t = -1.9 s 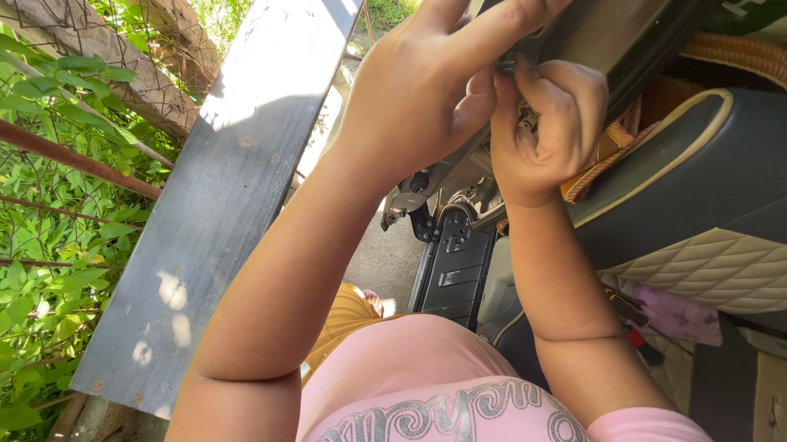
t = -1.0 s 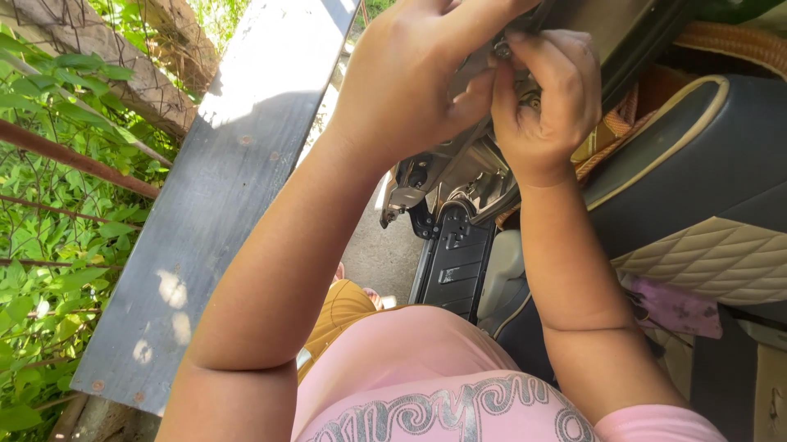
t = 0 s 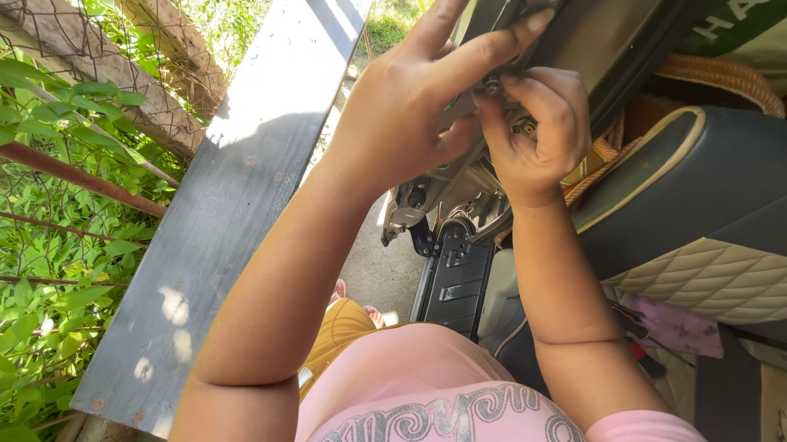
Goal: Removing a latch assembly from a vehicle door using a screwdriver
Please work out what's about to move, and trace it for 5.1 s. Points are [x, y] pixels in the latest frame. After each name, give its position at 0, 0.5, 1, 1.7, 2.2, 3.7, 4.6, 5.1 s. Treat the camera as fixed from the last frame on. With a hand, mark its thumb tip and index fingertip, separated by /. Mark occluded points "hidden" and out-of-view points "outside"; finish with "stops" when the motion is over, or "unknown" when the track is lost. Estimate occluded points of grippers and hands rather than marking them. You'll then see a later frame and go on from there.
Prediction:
yellow and gray screwdriver: hidden hidden hidden [604, 296] hidden [643, 313] [638, 204] [589, 183]
left hand: [450, 117]/[522, 32] [461, 107]/[530, 25] [483, 87]/[530, 25] [481, 103]/[525, 27] [476, 93]/[524, 28] [462, 91]/[529, 37] [476, 81]/[532, 34] [485, 82]/[534, 35]
right hand: [486, 86]/[509, 86] [496, 86]/[486, 84] [491, 92]/[507, 90] [498, 91]/[499, 101] [577, 161]/[594, 157] [630, 328]/[675, 322] [616, 240]/[704, 237] [555, 214]/[622, 223]

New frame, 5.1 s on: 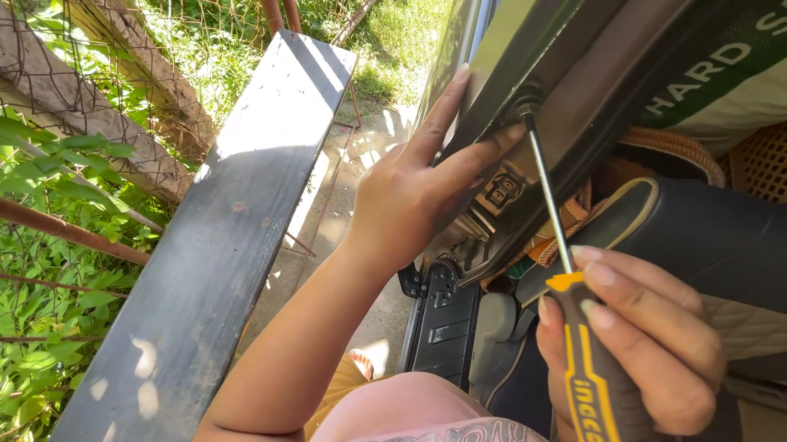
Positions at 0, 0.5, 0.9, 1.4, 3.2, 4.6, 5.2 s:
yellow and gray screwdriver: [572, 298] [584, 293] [602, 290] [568, 292] [562, 293] [546, 295] [550, 293]
right hand: [542, 306]/[601, 323] [547, 324]/[581, 349] [610, 367]/[654, 339] [545, 377]/[550, 362] [517, 406]/[596, 415] [525, 425]/[520, 421] [532, 378]/[516, 396]

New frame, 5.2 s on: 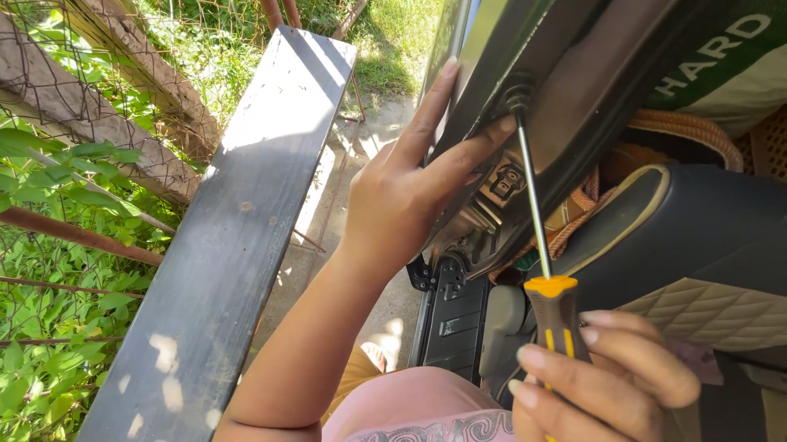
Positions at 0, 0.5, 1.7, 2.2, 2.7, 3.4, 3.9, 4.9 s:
yellow and gray screwdriver: [551, 292] [548, 289] [532, 287] [531, 288] [540, 286] [556, 282] [526, 282] [567, 283]
right hand: [533, 381]/[517, 400] [534, 425]/[522, 413] [460, 411]/[503, 399] [468, 398]/[551, 405] [468, 418]/[511, 399] [536, 432]/[564, 419] [478, 395]/[552, 400] [536, 396]/[638, 413]

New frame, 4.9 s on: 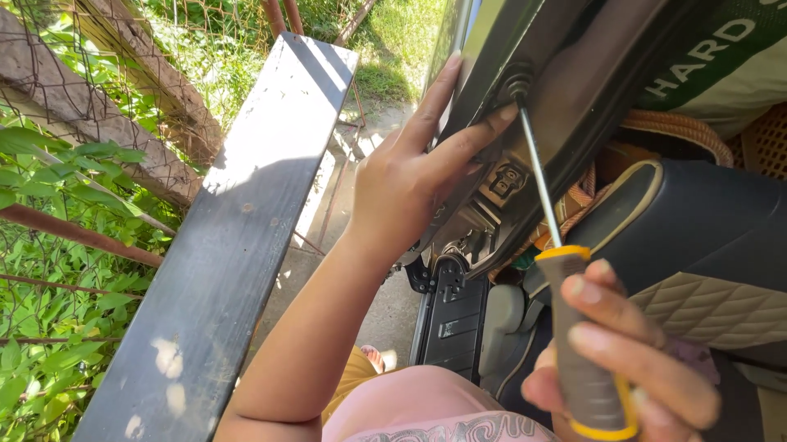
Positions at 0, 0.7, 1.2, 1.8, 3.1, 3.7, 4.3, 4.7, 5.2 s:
yellow and gray screwdriver: [564, 262] [549, 262] [536, 261] [501, 260] [519, 259] [500, 258] [537, 259] [478, 250] [535, 260]
right hand: [535, 371]/[632, 378] [548, 416]/[569, 388] [490, 347]/[562, 377] [435, 379]/[470, 399] [481, 367]/[532, 372] [430, 397]/[456, 376] [531, 370]/[577, 371] [405, 344]/[435, 352] [496, 370]/[583, 383]

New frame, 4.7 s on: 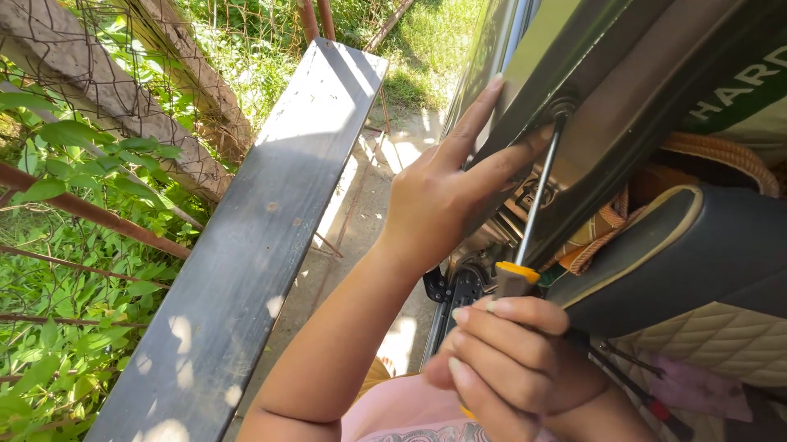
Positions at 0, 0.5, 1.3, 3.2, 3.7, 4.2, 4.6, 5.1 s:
yellow and gray screwdriver: [516, 275] [577, 290] [545, 284] [543, 285] [653, 278] [542, 283] [611, 289] [536, 284]
left hand: [504, 163]/[541, 140] [503, 170]/[542, 143] [498, 169]/[541, 146] [498, 164]/[544, 143] [496, 161]/[542, 139] [486, 168]/[531, 150] [486, 167]/[532, 150] [489, 173]/[534, 151]
right hand: [438, 364]/[469, 375] [530, 399]/[626, 423] [521, 380]/[521, 413] [478, 380]/[501, 414] [746, 396]/[746, 378] [489, 372]/[498, 411] [668, 418]/[686, 387] [460, 404]/[489, 384]

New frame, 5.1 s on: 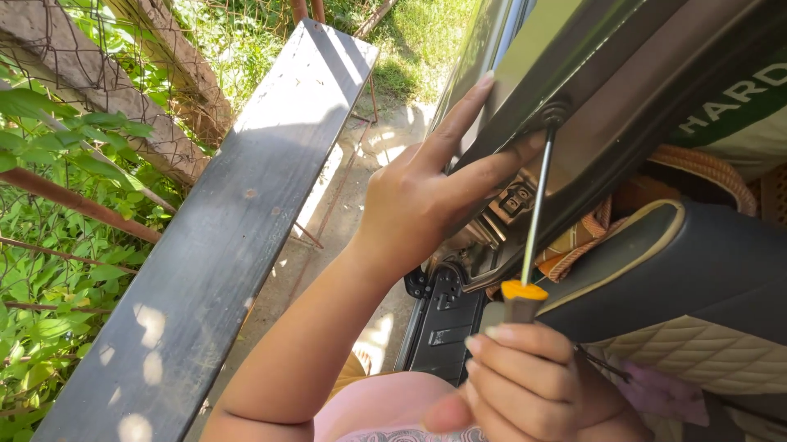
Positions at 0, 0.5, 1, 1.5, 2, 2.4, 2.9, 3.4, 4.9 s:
yellow and gray screwdriver: [524, 293] [571, 302] [569, 298] [540, 302] [605, 299] [549, 304] [644, 302] [566, 302] [571, 299]
right hand: [439, 420]/[469, 397] [540, 416]/[591, 402] [552, 419]/[549, 413] [494, 377]/[513, 421] [585, 421]/[638, 432] [496, 397]/[493, 416] outside/[741, 385] [499, 402]/[511, 425] [533, 413]/[567, 432]

